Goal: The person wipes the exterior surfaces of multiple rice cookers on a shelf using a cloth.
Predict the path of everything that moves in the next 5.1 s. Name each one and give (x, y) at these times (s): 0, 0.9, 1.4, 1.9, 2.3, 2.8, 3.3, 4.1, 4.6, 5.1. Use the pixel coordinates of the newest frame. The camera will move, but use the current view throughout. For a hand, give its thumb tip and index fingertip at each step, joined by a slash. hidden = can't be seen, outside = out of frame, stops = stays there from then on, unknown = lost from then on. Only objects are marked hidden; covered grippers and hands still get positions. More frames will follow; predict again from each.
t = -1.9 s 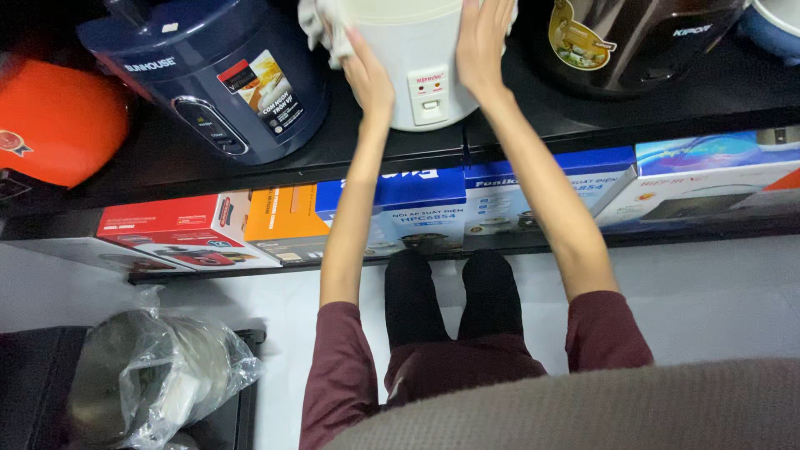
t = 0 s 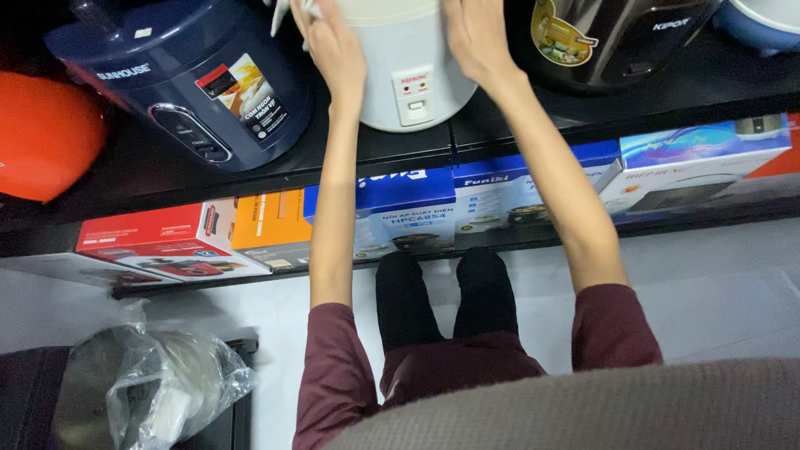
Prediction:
white cloth glove: (298, 13) (358, 104) (326, 3) (372, 42) (380, 106) (362, 95) (431, 140) (369, 52) (322, 36) (389, 26)
white cloth glove: hidden (486, 64) outside (445, 48) (440, 77) (493, 57) (488, 72) (471, 44) (413, 9) (424, 48)
left hand: (333, 4)/outside (389, 97)/(351, 83) (383, 11)/outside (424, 65)/(405, 34) (422, 113)/(407, 82) (394, 97)/(365, 75) (464, 136)/(443, 130) (430, 40)/(408, 5) (381, 42)/(361, 26) (436, 48)/(431, 13)
right hand: (447, 4)/(447, 2) (451, 73)/(477, 49) (386, 30)/(389, 3) unknown

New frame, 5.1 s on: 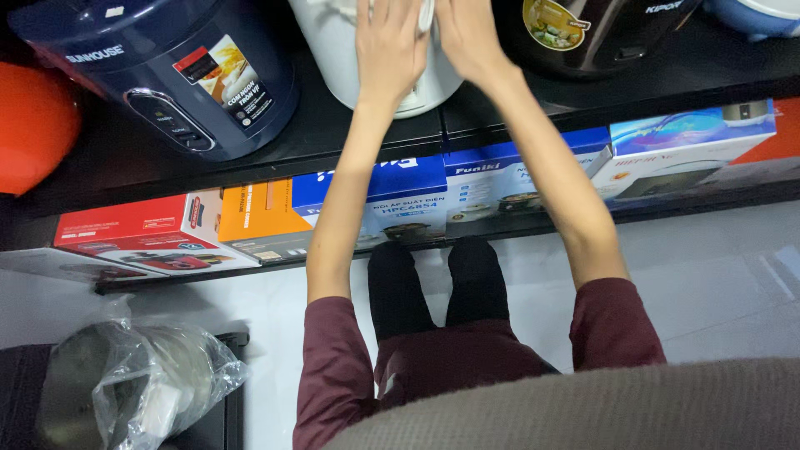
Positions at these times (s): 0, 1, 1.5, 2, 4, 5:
white cloth glove: (375, 10) (339, 100) outside (343, 30) (316, 21) (374, 101)
white cloth glove: (413, 33) (428, 89) (448, 54) (472, 12) (466, 30) (431, 81)
left hand: (425, 33)/outside (353, 109)/(348, 92) (368, 17)/outside (388, 47)/outside (360, 5)/(359, 2) (409, 110)/(399, 79)
right hand: (438, 6)/outside (382, 125)/(379, 89) unknown

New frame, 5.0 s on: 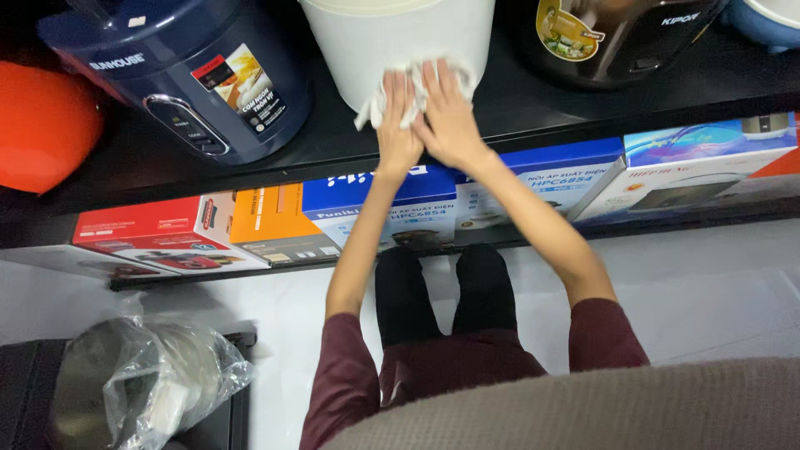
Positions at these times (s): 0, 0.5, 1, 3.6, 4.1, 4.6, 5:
white cloth glove: (385, 100) (361, 91) (338, 83) hidden (329, 6) (311, 15) (343, 104)
white cloth glove: (442, 80) (463, 59) (483, 40) hidden (458, 6) (446, 11) (472, 60)

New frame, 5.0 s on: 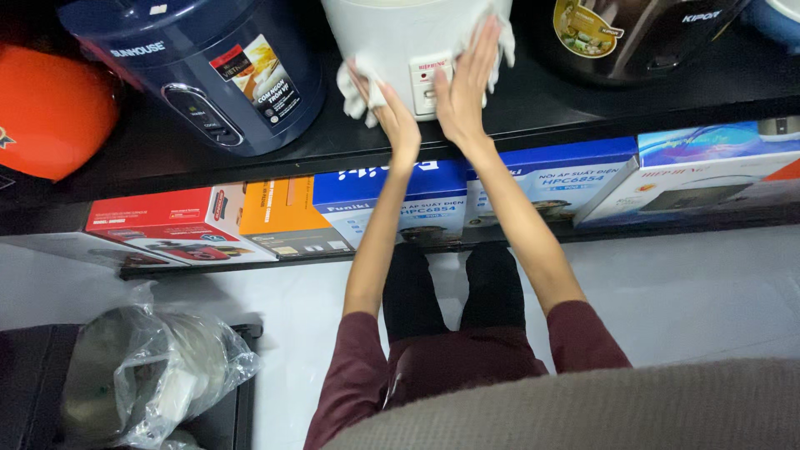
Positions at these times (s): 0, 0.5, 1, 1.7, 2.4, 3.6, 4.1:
white cloth glove: (358, 90) (345, 25) outside (399, 96) (396, 115) outside (348, 77)
white cloth glove: (492, 45) (520, 3) outside (463, 90) (461, 105) outside (501, 30)
left hand: (388, 85)/(356, 66) (386, 36)/(351, 11) (433, 5)/outside (434, 116)/(431, 82) (428, 131)/(411, 102) outside (372, 75)/(350, 58)
right hand: (433, 72)/(477, 27) (484, 4)/outside (425, 33)/outside (419, 134)/(437, 86) (423, 136)/(454, 97) outside (468, 50)/(501, 21)

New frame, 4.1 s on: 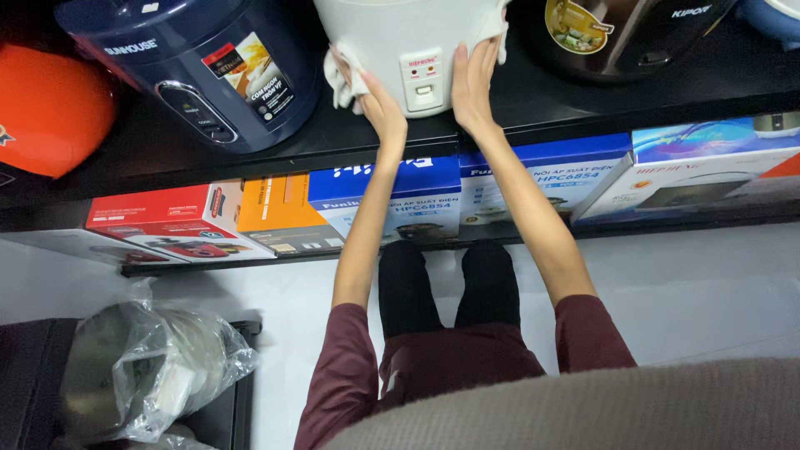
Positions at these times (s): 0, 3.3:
white cloth glove: (345, 77) (338, 41)
left hand: (368, 75)/(347, 59) (363, 28)/(350, 15)

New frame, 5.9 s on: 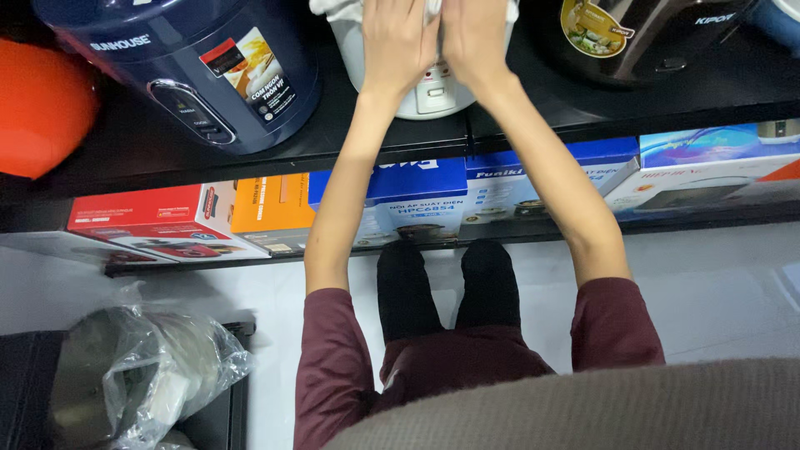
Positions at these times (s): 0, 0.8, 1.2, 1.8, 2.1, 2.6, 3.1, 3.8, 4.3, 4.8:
white cloth glove: (356, 10) (392, 93) outside (321, 6) (358, 18) (387, 94) (318, 21) (364, 68) (388, 120) (392, 141)
white cloth glove: (490, 10) (456, 62) (470, 43) (499, 2) (469, 15) (456, 62) outside (456, 47) (449, 44) (499, 55)
left hand: (435, 20)/outside (428, 94)/(419, 59) outside outside (417, 39)/outside (429, 97)/(418, 63) (344, 25)/(324, 10) (413, 71)/(403, 31) (424, 130)/(413, 97) (429, 143)/(423, 115)
right hand: (453, 6)/outside (423, 100)/(430, 61) outside (440, 2)/outside (411, 50)/outside (418, 108)/(427, 61) outside (407, 90)/(418, 43) (414, 89)/(418, 37) (472, 80)/(494, 48)

